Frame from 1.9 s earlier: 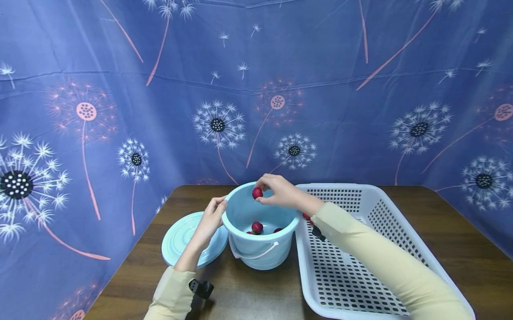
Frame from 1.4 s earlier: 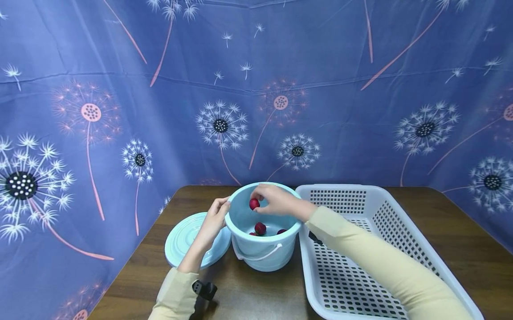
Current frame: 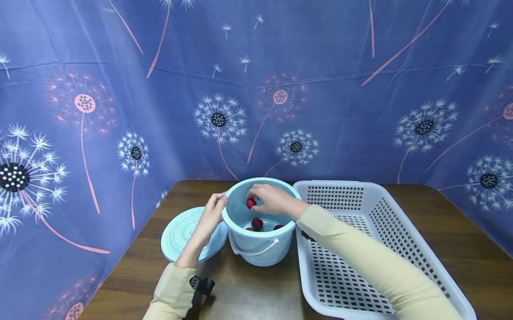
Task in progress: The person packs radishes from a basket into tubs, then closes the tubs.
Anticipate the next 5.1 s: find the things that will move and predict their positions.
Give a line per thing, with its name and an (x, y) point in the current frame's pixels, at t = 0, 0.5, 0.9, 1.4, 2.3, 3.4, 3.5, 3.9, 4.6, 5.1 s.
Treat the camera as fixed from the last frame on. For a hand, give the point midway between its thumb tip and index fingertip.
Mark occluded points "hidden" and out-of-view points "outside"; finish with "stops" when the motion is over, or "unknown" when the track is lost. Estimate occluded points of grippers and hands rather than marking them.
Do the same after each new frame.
right hand: (253, 206) (253, 206) (253, 205) (252, 204) (270, 180) (316, 195) (318, 198) (318, 206) (323, 216) (321, 222)

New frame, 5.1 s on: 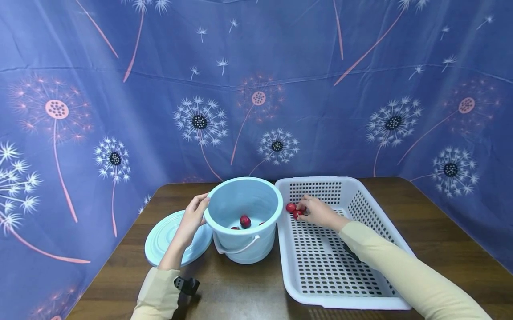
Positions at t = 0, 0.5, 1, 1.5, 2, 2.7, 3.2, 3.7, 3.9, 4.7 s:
red radish: (297, 214) (299, 214) (299, 215) (301, 208) (303, 197) (296, 182) (289, 174) (273, 175) (265, 176) (238, 186)
right hand: (303, 217) (304, 219) (304, 219) (307, 210) (309, 199) (301, 182) (293, 174) (277, 175) (269, 176) (242, 187)

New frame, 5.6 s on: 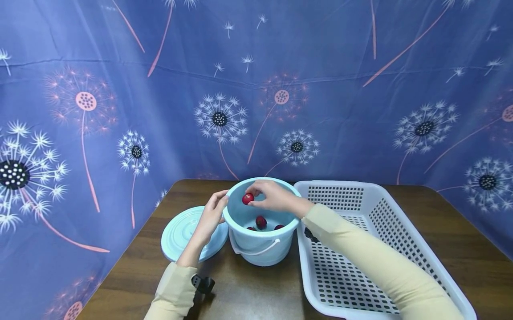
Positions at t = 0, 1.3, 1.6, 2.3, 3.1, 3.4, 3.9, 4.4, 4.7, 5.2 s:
red radish: (248, 198) (244, 227) hidden hidden hidden hidden hidden hidden hidden hidden
right hand: (251, 200) (256, 206) (256, 205) (261, 194) (297, 177) (309, 182) (321, 191) (327, 201) (329, 205) (327, 213)

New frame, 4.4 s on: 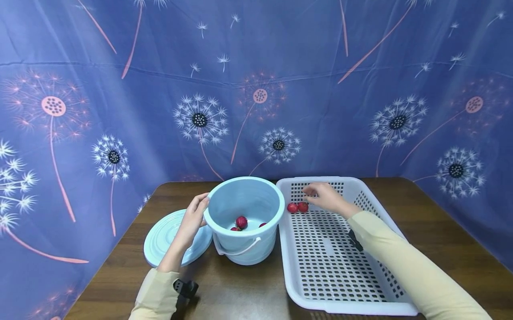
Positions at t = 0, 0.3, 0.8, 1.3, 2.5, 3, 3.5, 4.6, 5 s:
red radish: (303, 207) (303, 207) (303, 207) (303, 208) (305, 202) (305, 191) (299, 180) (267, 172) (250, 179)
right hand: (309, 197) (311, 202) (309, 209) (309, 212) (310, 207) (310, 194) (305, 182) (273, 174) (256, 181)

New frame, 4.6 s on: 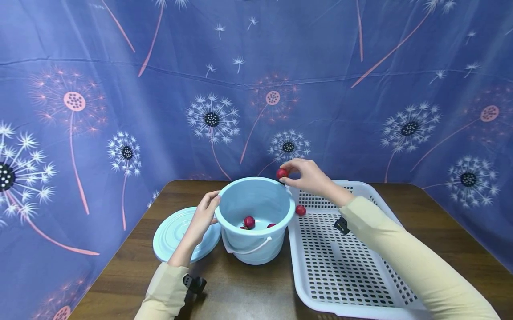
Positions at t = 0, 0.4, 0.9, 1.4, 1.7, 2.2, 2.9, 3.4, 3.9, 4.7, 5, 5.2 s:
red radish: (282, 173) (265, 179) (250, 190) (240, 197) (240, 201) (244, 203) (246, 228) stops
right hand: (285, 176) (268, 182) (253, 193) (243, 200) (243, 204) (245, 206) (246, 204) (246, 205) (245, 198) (283, 174) (296, 181) (301, 184)

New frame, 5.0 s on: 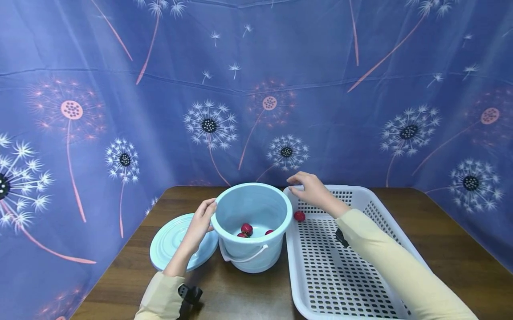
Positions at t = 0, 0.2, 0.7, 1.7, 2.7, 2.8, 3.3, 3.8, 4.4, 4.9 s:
red radish: (300, 216) (300, 216) (300, 216) (300, 214) (300, 215) (301, 215) (299, 206) (302, 191) (293, 176) (277, 178)
right hand: (293, 186) (299, 189) (302, 197) (305, 217) (306, 219) (306, 219) (304, 209) (308, 195) (298, 178) (282, 180)

